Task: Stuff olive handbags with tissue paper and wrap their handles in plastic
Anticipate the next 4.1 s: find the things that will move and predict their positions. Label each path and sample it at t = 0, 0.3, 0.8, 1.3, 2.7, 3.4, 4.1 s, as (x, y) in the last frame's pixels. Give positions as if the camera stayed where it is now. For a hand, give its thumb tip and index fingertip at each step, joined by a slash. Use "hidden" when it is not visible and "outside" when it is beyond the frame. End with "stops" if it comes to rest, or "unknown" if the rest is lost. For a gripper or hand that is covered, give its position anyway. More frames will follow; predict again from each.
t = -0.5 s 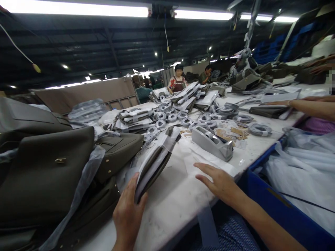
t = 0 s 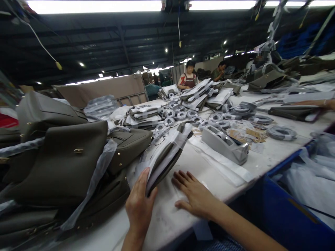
olive handbag wrapped in white tissue: (165, 157) (171, 156) (187, 170) (185, 176) (184, 175) (184, 175) (188, 167)
translucent wrapping strip: (202, 227) (202, 227) (202, 227) (202, 227) (202, 227) (202, 227) (191, 231)
left hand: (152, 183)/(148, 169) (158, 183)/(161, 169) (181, 197)/(188, 187) (187, 199)/(191, 190) (183, 205)/(184, 189) (179, 203)/(183, 188) (175, 199)/(178, 182)
right hand: (175, 205)/(171, 179) (174, 182)/(169, 180) (168, 154)/(168, 154) (157, 155)/(160, 157) (179, 166)/(175, 164) (172, 175)/(168, 177) (194, 227)/(182, 228)

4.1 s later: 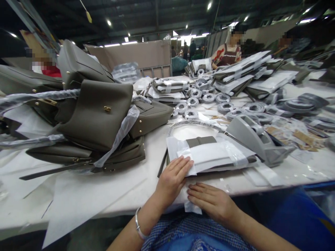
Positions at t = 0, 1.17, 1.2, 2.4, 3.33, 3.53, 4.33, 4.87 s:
translucent wrapping strip: (193, 204) (191, 205) (191, 206) (191, 166) (191, 163) (189, 166) (190, 167) (190, 168)
piece of clear tape: hidden hidden hidden hidden hidden hidden (293, 141) (303, 156)
left hand: (186, 175)/(193, 162) (183, 174)/(192, 165) (182, 174)/(192, 165) (183, 170)/(188, 169) (183, 169)/(188, 160) stops
right hand: (199, 203)/(188, 199) (202, 174)/(193, 172) (204, 177)/(194, 174) (195, 157)/(190, 159) (197, 144)/(196, 142) (244, 131)/(242, 129) (309, 131)/(308, 141) (304, 163)/(297, 167)

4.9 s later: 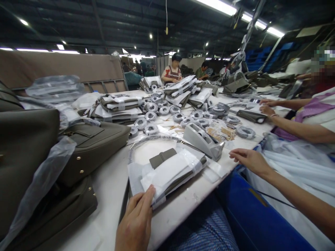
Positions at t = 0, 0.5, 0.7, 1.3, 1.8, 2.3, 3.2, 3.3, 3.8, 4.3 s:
piece of clear tape: (229, 148) (196, 177) (164, 184) (155, 184) (152, 183) hidden hidden hidden hidden hidden
left hand: (147, 204)/(153, 187) (146, 204)/(152, 188) (147, 201)/(152, 186) (151, 202)/(154, 197) (149, 201)/(154, 200) (148, 204)/(155, 193) (145, 209)/(155, 197) (147, 214)/(155, 199) (159, 190)/(159, 172) (130, 160)/(122, 157)
right hand: (231, 153)/(229, 156) (202, 177)/(198, 177) (167, 186)/(172, 183) (153, 179)/(153, 178) (149, 184)/(150, 170) (139, 159)/(146, 157) (138, 163)/(144, 164) (139, 157)/(144, 160) (196, 149)/(193, 145) (199, 152)/(202, 145)

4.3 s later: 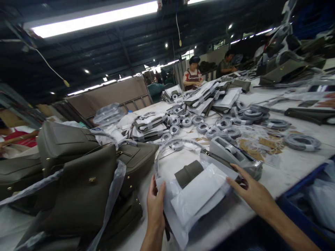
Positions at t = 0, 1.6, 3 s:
olive handbag wrapped in white tissue: (196, 192) (165, 166) (188, 201)
coiled strap wrapped in plastic: hidden (201, 128) (195, 176)
left hand: (161, 180)/(155, 175) (143, 176)/(146, 162) (183, 167)/(187, 162)
right hand: (227, 174)/(230, 163) (201, 133)/(202, 130) (180, 181)/(182, 171)

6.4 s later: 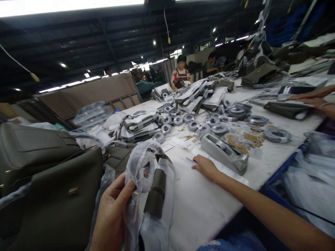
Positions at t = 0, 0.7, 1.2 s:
olive handbag wrapped in white tissue: (152, 197) (157, 197) (159, 198)
small white paper strip: (189, 162) (195, 166) (193, 164)
right hand: (193, 166)/(194, 163) (230, 189)/(229, 191) (203, 170)/(202, 174)

